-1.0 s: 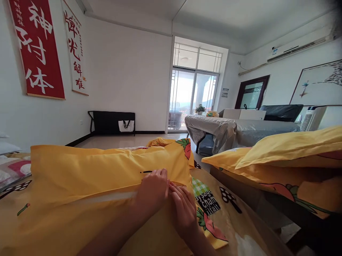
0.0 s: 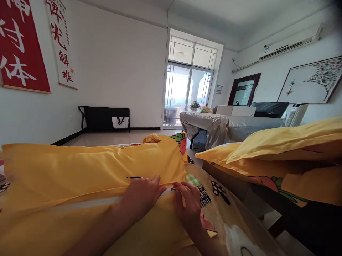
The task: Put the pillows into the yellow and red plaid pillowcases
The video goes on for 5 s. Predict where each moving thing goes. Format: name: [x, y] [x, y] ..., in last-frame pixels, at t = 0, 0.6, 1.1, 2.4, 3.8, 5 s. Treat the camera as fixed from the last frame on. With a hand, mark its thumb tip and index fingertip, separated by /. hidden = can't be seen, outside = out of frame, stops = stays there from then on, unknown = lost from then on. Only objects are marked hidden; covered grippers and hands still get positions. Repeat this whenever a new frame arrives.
pillow in yellow rabbit-print pillowcase: [96, 217] [93, 214] [105, 208] [101, 216] [122, 205] [112, 195]
left hand: [162, 185]/[155, 188] [157, 187]/[155, 193] [164, 182]/[166, 183] [169, 188]/[166, 193] [75, 179]/[80, 180] [55, 155]/[56, 159]
right hand: [179, 190]/[175, 189] [169, 190]/[166, 194] [170, 194]/[167, 200] [176, 189]/[177, 198] [170, 169]/[168, 171] [166, 149]/[166, 151]

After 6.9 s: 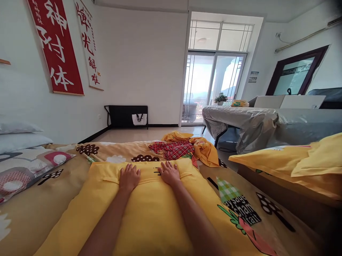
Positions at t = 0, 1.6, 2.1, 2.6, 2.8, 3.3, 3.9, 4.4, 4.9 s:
right hand: [159, 168]/[161, 163] [240, 231]/[242, 239] unknown

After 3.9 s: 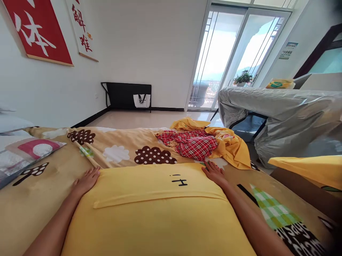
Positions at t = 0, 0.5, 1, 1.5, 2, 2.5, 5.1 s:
pillow in yellow rabbit-print pillowcase: [158, 226] [158, 226] [158, 226] [158, 226] [158, 226] [158, 226] outside
left hand: [97, 172]/[98, 168] [147, 170]/[149, 164] [134, 185]/[131, 174] [105, 188]/[105, 178] [43, 240]/[48, 212] [142, 231]/[143, 202] unknown
right hand: [204, 168]/[206, 162] [166, 170]/[165, 162] [176, 181]/[177, 170] [215, 184]/[213, 176] [250, 198]/[240, 181] [183, 224]/[176, 198] outside

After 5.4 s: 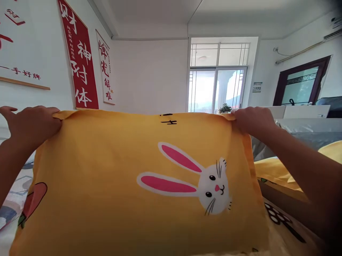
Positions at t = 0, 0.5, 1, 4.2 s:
pillow in yellow rabbit-print pillowcase: [144, 183] [148, 200] [151, 192] [151, 192]
left hand: [55, 117]/[53, 122] [85, 148]/[86, 152] [105, 154]/[103, 152] [135, 211]/[146, 191]
right hand: [235, 114]/[238, 114] [220, 145]/[219, 147] [200, 158]/[197, 157] [182, 212]/[179, 191]

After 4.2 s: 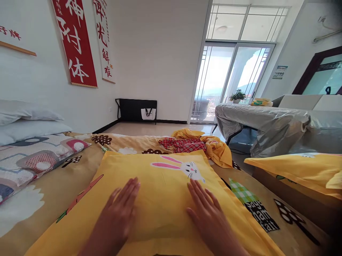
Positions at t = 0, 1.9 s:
left hand: [137, 204]/[150, 184] [119, 177]/[130, 166]
right hand: [190, 208]/[188, 185] [204, 182]/[194, 170]

